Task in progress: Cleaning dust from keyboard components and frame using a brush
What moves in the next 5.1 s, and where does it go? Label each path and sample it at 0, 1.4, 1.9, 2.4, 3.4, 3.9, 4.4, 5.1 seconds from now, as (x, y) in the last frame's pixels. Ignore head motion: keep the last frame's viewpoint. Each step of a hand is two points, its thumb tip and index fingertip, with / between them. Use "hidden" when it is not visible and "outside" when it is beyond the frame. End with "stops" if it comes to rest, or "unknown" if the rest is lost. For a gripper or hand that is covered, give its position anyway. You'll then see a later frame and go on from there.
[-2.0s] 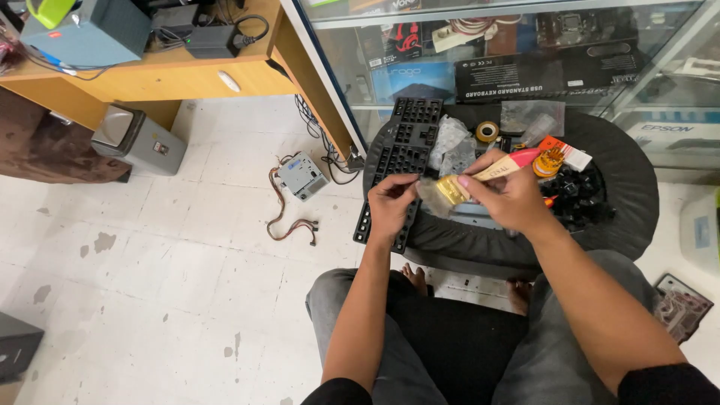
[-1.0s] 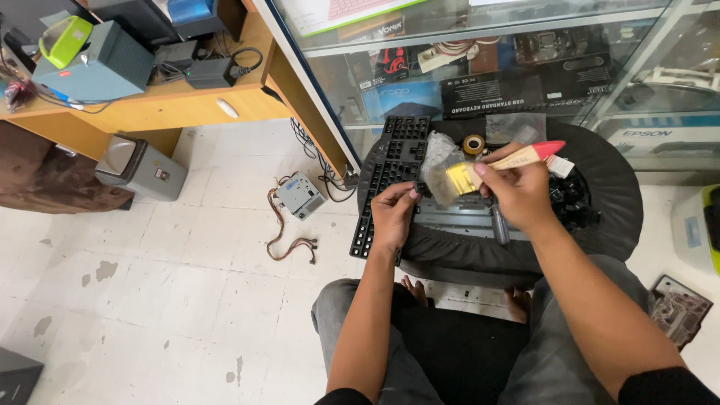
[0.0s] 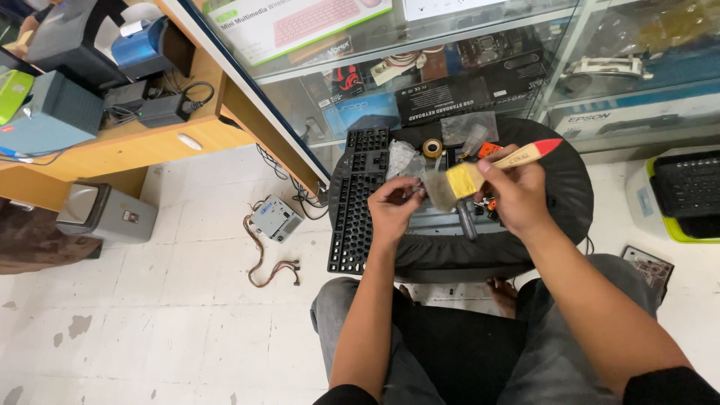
wooden paintbrush with red tip: (488, 171) (494, 199) (520, 183) (534, 165) (494, 165) (458, 171) (429, 185) (421, 192)
black keycap: (419, 186) (461, 199) hidden hidden hidden hidden hidden hidden
black keycap: hidden hidden hidden hidden (437, 184) (405, 188) (378, 195) (377, 193)
left hand: (424, 186)/(418, 178) (464, 203)/(459, 185) (392, 208)/(390, 203) (411, 201)/(405, 193) (442, 189)/(435, 178) (406, 188)/(403, 183) (378, 192)/(379, 190) (372, 193)/(371, 191)
right hand: (482, 162)/(485, 163) (471, 202)/(469, 194) (515, 194)/(520, 182) (521, 168)/(527, 168) (502, 154)/(488, 143) (440, 175)/(446, 158) (415, 195)/(422, 179) (408, 197)/(411, 188)

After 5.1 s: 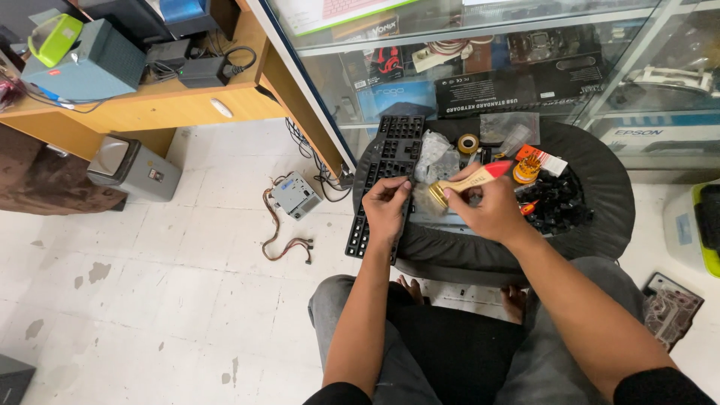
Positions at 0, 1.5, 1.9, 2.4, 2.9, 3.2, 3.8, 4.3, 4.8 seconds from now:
wooden paintbrush with red tip: (461, 186) (472, 185) (493, 178) (506, 185) (520, 196) (545, 189) (587, 187) (559, 192) (559, 187)
black keycap: (411, 182) (422, 190) (431, 191) (436, 177) (446, 175) (468, 172) hidden hidden hidden
left hand: (406, 181)/(405, 179) (417, 190)/(418, 186) (427, 188)/(427, 184) (434, 178)/(436, 173) (452, 169)/(459, 161) (471, 167)/(472, 165) (504, 186)/(501, 167) (464, 197)/(456, 176) (444, 203)/(443, 193)
right hand: (447, 189)/(450, 181) (460, 191)/(466, 183) (479, 180)/(484, 169) (485, 185)/(493, 173) (496, 193)/(505, 183) (520, 186)/(535, 176) (561, 192)/(557, 186) (538, 195)/(538, 190) (551, 194)/(564, 186)

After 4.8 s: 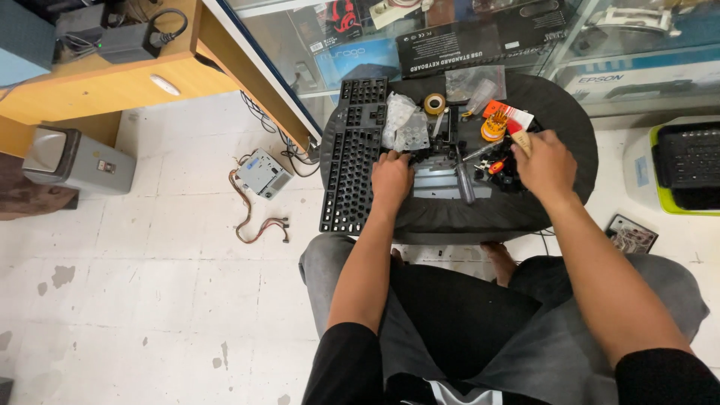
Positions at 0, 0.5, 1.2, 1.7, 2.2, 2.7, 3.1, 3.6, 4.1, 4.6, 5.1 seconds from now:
wooden paintbrush with red tip: (522, 142) (528, 126) (468, 127) (419, 149) (433, 137) (451, 130) (456, 145) (501, 132) (518, 143) (524, 133) (552, 117)
black keycap: hidden (430, 149) (398, 143) (367, 155) (371, 158) (380, 151) (393, 141) (425, 133) (476, 144) hidden hidden
left hand: (410, 169)/(409, 158) (431, 150)/(425, 145) (393, 150)/(397, 144) (362, 157)/(366, 152) (367, 156)/(372, 153) (377, 154)/(380, 150) (390, 142)/(397, 140) (423, 136)/(430, 132) (472, 146)/(474, 138) (432, 158)/(429, 147) (444, 159)/(444, 148)
right hand: (514, 150)/(527, 140) (520, 113)/(509, 120) (451, 129)/(457, 118) (404, 156)/(411, 149) (415, 143)/(422, 138) (433, 131)/(435, 126) (442, 146)/(446, 137) (484, 131)/(487, 128) (492, 147)/(491, 139) (517, 144)/(525, 132) (533, 125)/(535, 120)

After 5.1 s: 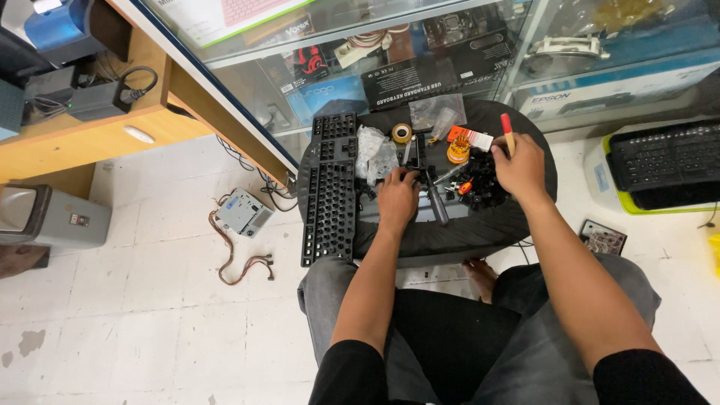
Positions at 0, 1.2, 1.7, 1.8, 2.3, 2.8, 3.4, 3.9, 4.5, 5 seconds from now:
wooden paintbrush with red tip: (510, 139) (430, 174) (440, 152) (445, 156) (462, 160) (415, 164) (425, 163) (433, 153) (428, 150) (438, 159)
black keycap: hidden (382, 166) (358, 164) (357, 162) (363, 161) (348, 165) (334, 167) (336, 165) (360, 165) (380, 169)
black keycap: hidden hidden (410, 152) (417, 160) (435, 161) hidden hidden hidden hidden hidden
left hand: (417, 185)/(416, 175) (381, 169)/(382, 166) (353, 167)/(355, 164) (352, 167)/(355, 163) (359, 164)/(362, 162) (346, 167)/(349, 165) (329, 171)/(333, 168) (332, 169)/(335, 166) (355, 167)/(360, 166) (383, 172)/(383, 167)
right hand: (493, 148)/(495, 143) (435, 179)/(435, 180) (416, 157)/(412, 146) (421, 161)/(410, 150) (440, 159)/(431, 152) (408, 177)/(411, 173) (432, 169)/(436, 171) (410, 166)/(403, 151) (407, 147)/(410, 154) (418, 153)/(420, 141)

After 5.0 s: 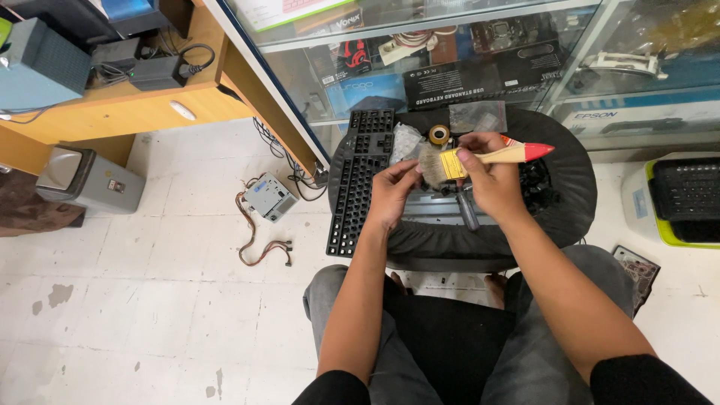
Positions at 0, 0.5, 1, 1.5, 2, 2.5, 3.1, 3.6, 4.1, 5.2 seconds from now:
wooden paintbrush with red tip: (481, 160) (500, 159) (508, 147) (519, 149) (524, 144) (510, 155) (518, 145) (593, 135) (596, 139) (509, 158)
black keycap: (419, 165) (427, 157) (441, 160) (446, 161) (445, 159) (441, 161) (439, 157) (468, 186) hidden hidden
left hand: (422, 168)/(422, 164) (429, 159)/(431, 154) (439, 161)/(447, 157) (443, 165)/(448, 161) (440, 163)/(445, 159) (442, 161)/(449, 156) (434, 160)/(439, 156) (469, 192)/(466, 185) (467, 193)/(470, 182) (445, 171)/(441, 164)
right hand: (462, 151)/(465, 140) (470, 156)/(492, 148) (485, 145)/(502, 141) (497, 145)/(510, 140) (506, 139)/(517, 138) (486, 151)/(499, 145) (501, 138)/(511, 135) (584, 124)/(588, 126) (580, 132)/(587, 133) (488, 159)/(499, 149)

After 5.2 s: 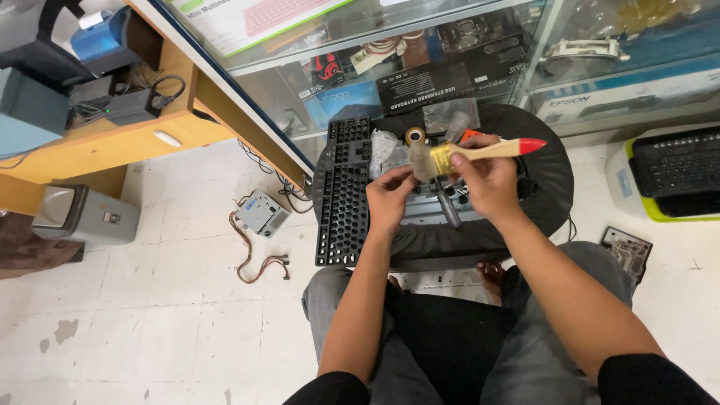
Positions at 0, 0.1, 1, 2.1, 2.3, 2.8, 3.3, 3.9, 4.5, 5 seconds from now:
wooden paintbrush with red tip: (472, 154) (457, 165) (417, 163) (408, 178) (412, 169) (417, 166) (416, 166) (428, 170) (542, 129) (566, 137)
black keycap: (414, 174) (405, 172) (362, 185) (366, 180) (363, 180) (363, 181) (371, 184) (376, 173) (431, 177) hidden
left hand: (417, 171)/(414, 166) (403, 172)/(401, 167) (360, 186)/(365, 184) (362, 180)/(368, 177) (362, 179)/(369, 174) (359, 182)/(341, 163) (364, 187)/(354, 172) (370, 176)/(361, 168) (430, 178)/(429, 169) (454, 190)/(452, 182)
right hand: (452, 157)/(463, 146) (439, 169)/(450, 160) (397, 167)/(404, 157) (394, 183)/(399, 175) (395, 175)/(402, 162) (398, 170)/(403, 161) (401, 172)/(405, 162) (412, 179)/(413, 166) (525, 123)/(531, 121) (546, 132)/(555, 130)

